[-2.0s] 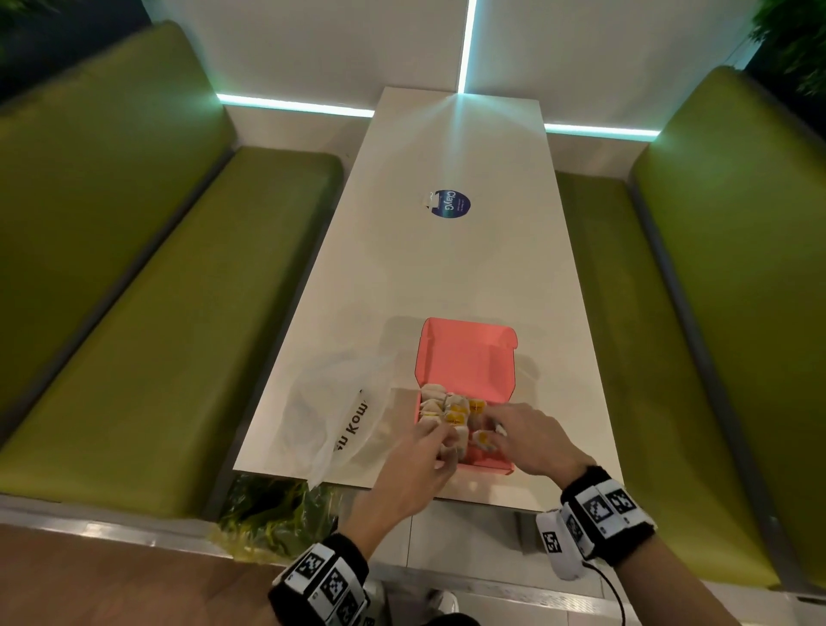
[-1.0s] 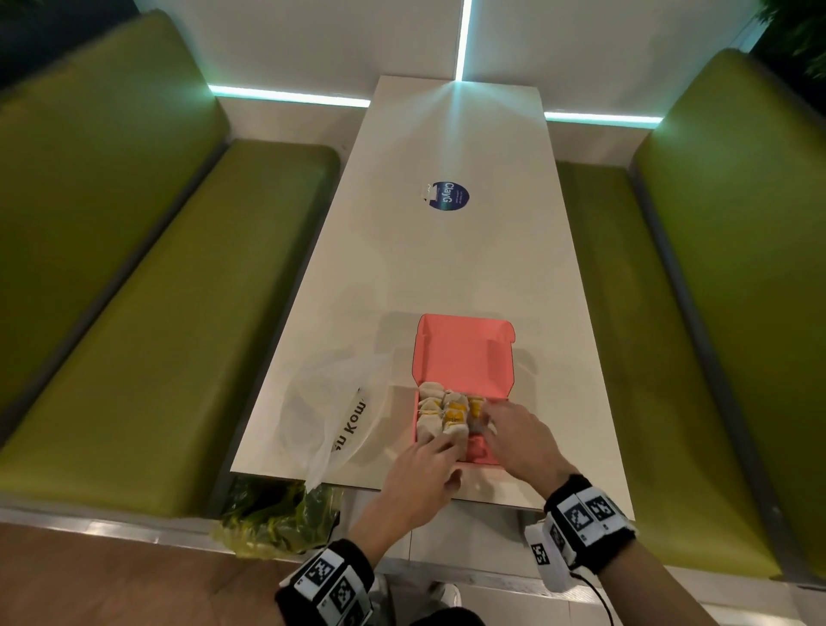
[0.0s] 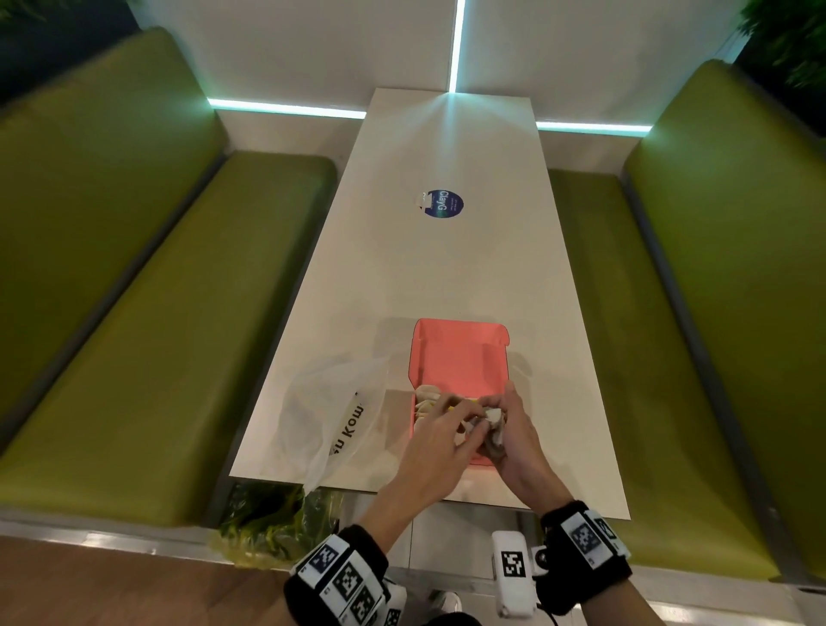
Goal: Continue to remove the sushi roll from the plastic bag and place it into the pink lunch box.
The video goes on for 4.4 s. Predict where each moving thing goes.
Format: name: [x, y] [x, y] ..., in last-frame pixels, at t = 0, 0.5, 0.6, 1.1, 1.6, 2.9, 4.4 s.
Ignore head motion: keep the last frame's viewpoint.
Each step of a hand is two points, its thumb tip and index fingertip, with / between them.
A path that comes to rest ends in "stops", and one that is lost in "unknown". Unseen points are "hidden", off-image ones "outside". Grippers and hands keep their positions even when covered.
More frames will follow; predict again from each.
white tea bag with yellow tag: [492, 417] [462, 395] [458, 394] [455, 405] [452, 409] [449, 410] [471, 421]
left hand: [486, 421]/[487, 415] [449, 389]/[458, 393] [444, 388]/[451, 393] [440, 395]/[450, 397] [440, 385]/[451, 392] [453, 421]/[446, 408] [468, 482]/[474, 459]
right hand: [503, 381]/[475, 408] [491, 399]/[490, 415] [488, 402]/[493, 405] [472, 408]/[469, 408] [466, 431]/[469, 433] [450, 415]/[457, 422] [479, 424]/[482, 424]

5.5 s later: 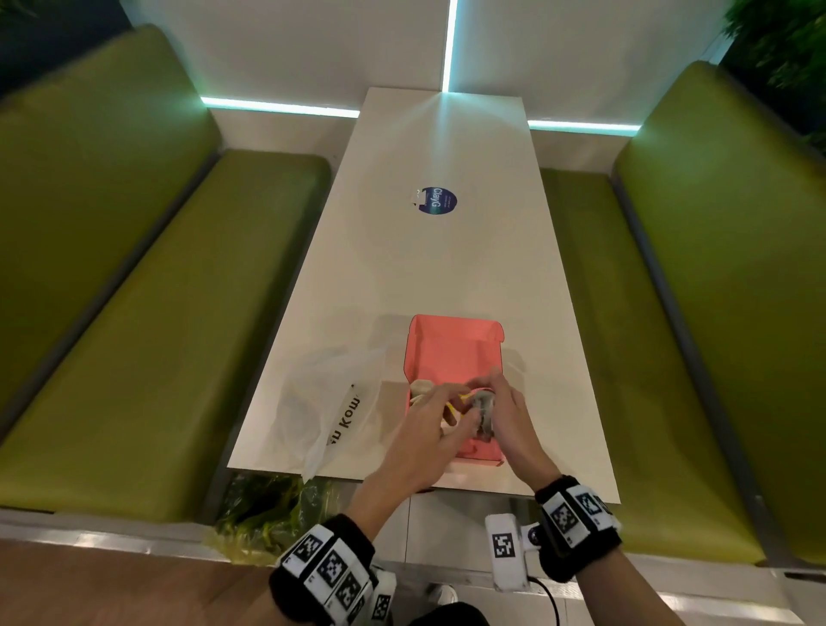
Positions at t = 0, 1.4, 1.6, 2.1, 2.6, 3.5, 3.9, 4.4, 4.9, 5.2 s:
white tea bag with yellow tag: [481, 409] [441, 380] [437, 383] [435, 398] [443, 408] [456, 403] [460, 397] [466, 393] [482, 394] [487, 418]
left hand: [476, 412]/[475, 396] [430, 370]/[430, 373] [428, 368]/[428, 375] [439, 378]/[440, 381] [448, 397]/[447, 402] [457, 403]/[456, 409] [460, 412]/[457, 409] [460, 418]/[451, 398] [472, 410]/[470, 406] [471, 418]/[468, 409]
right hand: [493, 368]/[464, 389] [441, 392]/[436, 394] [440, 414]/[439, 414] [448, 387]/[445, 395] [449, 393]/[450, 399] [463, 392]/[460, 397] [471, 383]/[464, 390] [480, 378]/[474, 380] [483, 394]/[482, 365] [494, 409]/[486, 410]

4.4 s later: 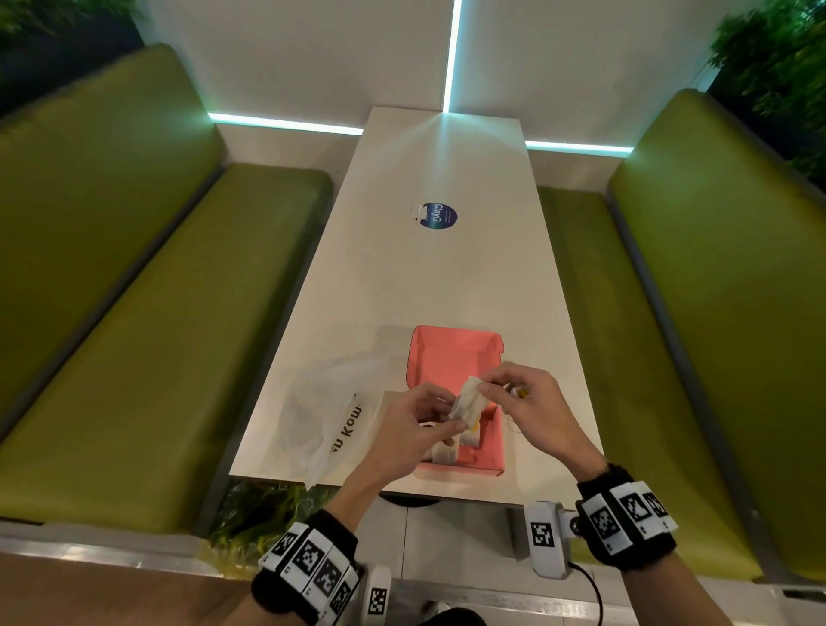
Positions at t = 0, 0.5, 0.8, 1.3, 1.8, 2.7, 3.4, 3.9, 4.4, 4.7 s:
white tea bag with yellow tag: [469, 401] [484, 403] [488, 427] [493, 421] [493, 420] hidden hidden hidden hidden hidden
white tea bag with yellow tag: hidden hidden hidden hidden hidden [487, 411] [445, 389] [445, 404] [442, 387] [444, 386]
left hand: [463, 426]/[454, 406] [474, 418]/[472, 415] [473, 427]/[470, 418] [468, 465]/[471, 456] [469, 467]/[472, 455] [485, 418]/[485, 406] [433, 385]/[438, 389] [441, 396]/[443, 382] [429, 383]/[428, 386] [440, 391]/[429, 385]
right hand: [482, 387]/[476, 389] [485, 403]/[485, 374] [495, 418]/[488, 419] [493, 421]/[490, 409] [493, 422]/[502, 409] [513, 372]/[477, 387] [467, 388]/[463, 400] [448, 395]/[445, 393] [449, 398]/[444, 397] [456, 394]/[457, 381]

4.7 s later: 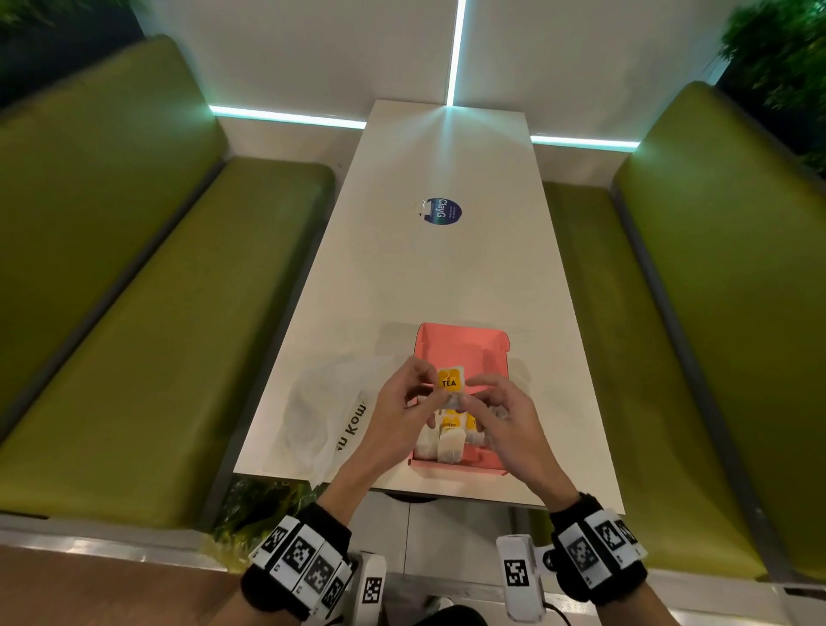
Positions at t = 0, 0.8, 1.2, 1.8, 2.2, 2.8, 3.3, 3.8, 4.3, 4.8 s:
white tea bag with yellow tag: [450, 386] [449, 388] [444, 392] [451, 385] [445, 378] [450, 413] [466, 413] [486, 412] [499, 419] [498, 417]
left hand: [446, 390]/[435, 385] [436, 394]/[441, 390] [426, 394]/[438, 391] [439, 387]/[442, 388] [436, 380]/[437, 379] [454, 407]/[455, 407] [464, 418]/[466, 421] [478, 416]/[475, 407] [471, 465]/[473, 451] [471, 469]/[472, 454]
right hand: [462, 394]/[464, 380] [474, 388]/[470, 390] [470, 412]/[467, 415] [453, 416]/[451, 410] [452, 432]/[437, 404] [455, 402]/[456, 407] [470, 400]/[472, 406] [486, 397]/[477, 386] [503, 414]/[496, 412] [503, 411]/[503, 404]

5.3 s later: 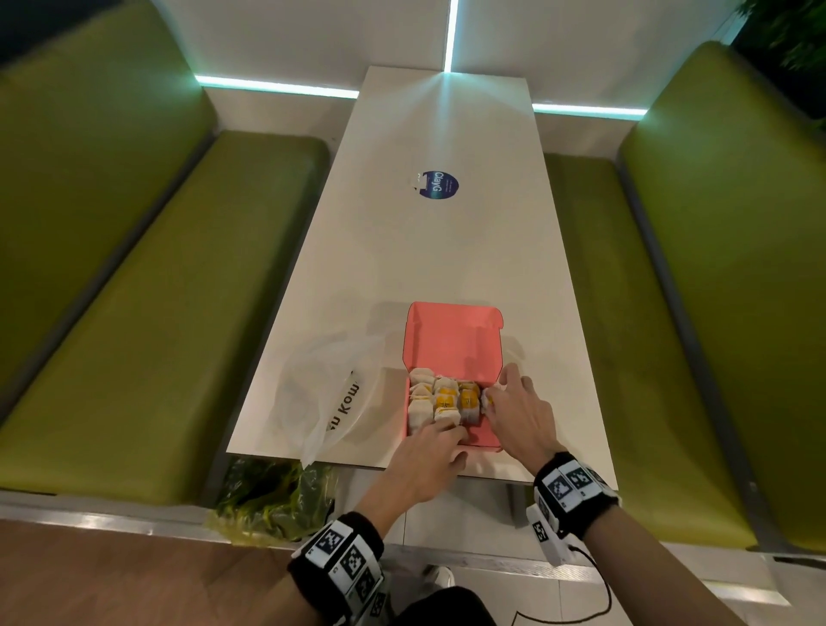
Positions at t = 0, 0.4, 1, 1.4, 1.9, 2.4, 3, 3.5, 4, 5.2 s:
white tea bag with yellow tag: hidden hidden [482, 397] [455, 384] [439, 392] [448, 374] [447, 363] [440, 352] [441, 358] [473, 424]
left hand: [467, 449]/[469, 432] [469, 440]/[471, 428] [475, 392]/[477, 383] [444, 376]/[448, 368] [437, 373]/[445, 372] [450, 362]/[442, 365] [444, 367]/[445, 369] [432, 359]/[439, 355] [438, 364]/[441, 360] [461, 447]/[462, 425]
right hand: [489, 397]/[492, 403] [483, 388]/[484, 381] [486, 359]/[467, 360] [497, 373]/[484, 367] [451, 382]/[449, 378] [459, 359]/[461, 350] [463, 367]/[458, 370] [455, 385]/[457, 365] [447, 424]/[434, 386] [479, 412]/[475, 415]

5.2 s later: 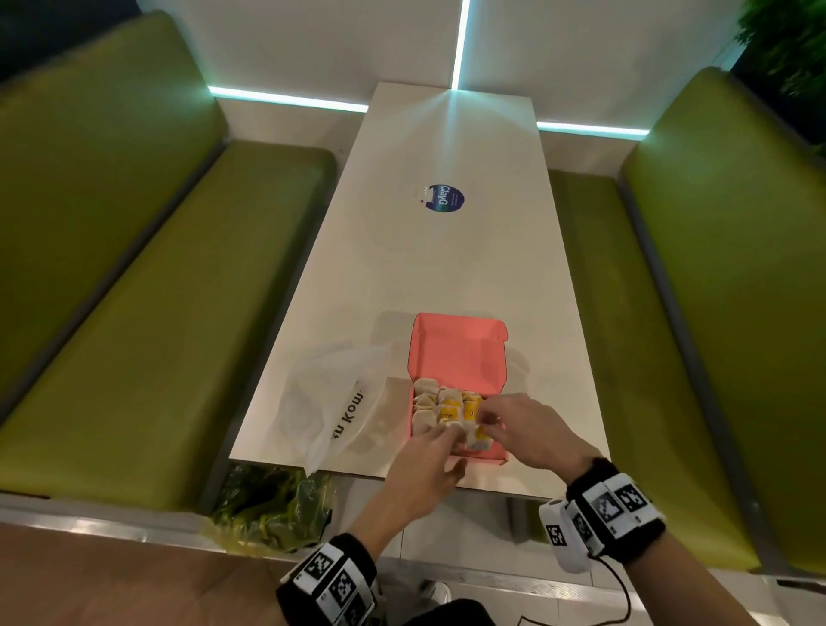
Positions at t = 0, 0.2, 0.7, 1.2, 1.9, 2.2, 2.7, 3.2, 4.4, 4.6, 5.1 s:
white tea bag with yellow tag: [478, 436] [475, 432] [473, 411] hidden hidden hidden hidden hidden hidden hidden hidden
white tea bag with yellow tag: hidden hidden hidden hidden [480, 407] [471, 411] [455, 412] [460, 391] [454, 381] stops
left hand: [464, 459]/[465, 437] [469, 470]/[471, 440] [467, 473]/[468, 450] [465, 481]/[470, 457] [480, 410]/[474, 390] [466, 406]/[468, 400] [451, 400]/[451, 395] [455, 387]/[452, 389] [445, 389]/[445, 388] [442, 382]/[444, 380] [449, 385]/[451, 382]
right hand: [484, 424]/[480, 427] [479, 422]/[480, 428] [478, 404]/[475, 396] [464, 422]/[462, 418] [497, 370]/[464, 365] [479, 374]/[461, 362] [465, 401]/[459, 398] [468, 388]/[463, 381] [463, 405]/[458, 406] [465, 406]/[458, 405] [442, 428]/[432, 401]

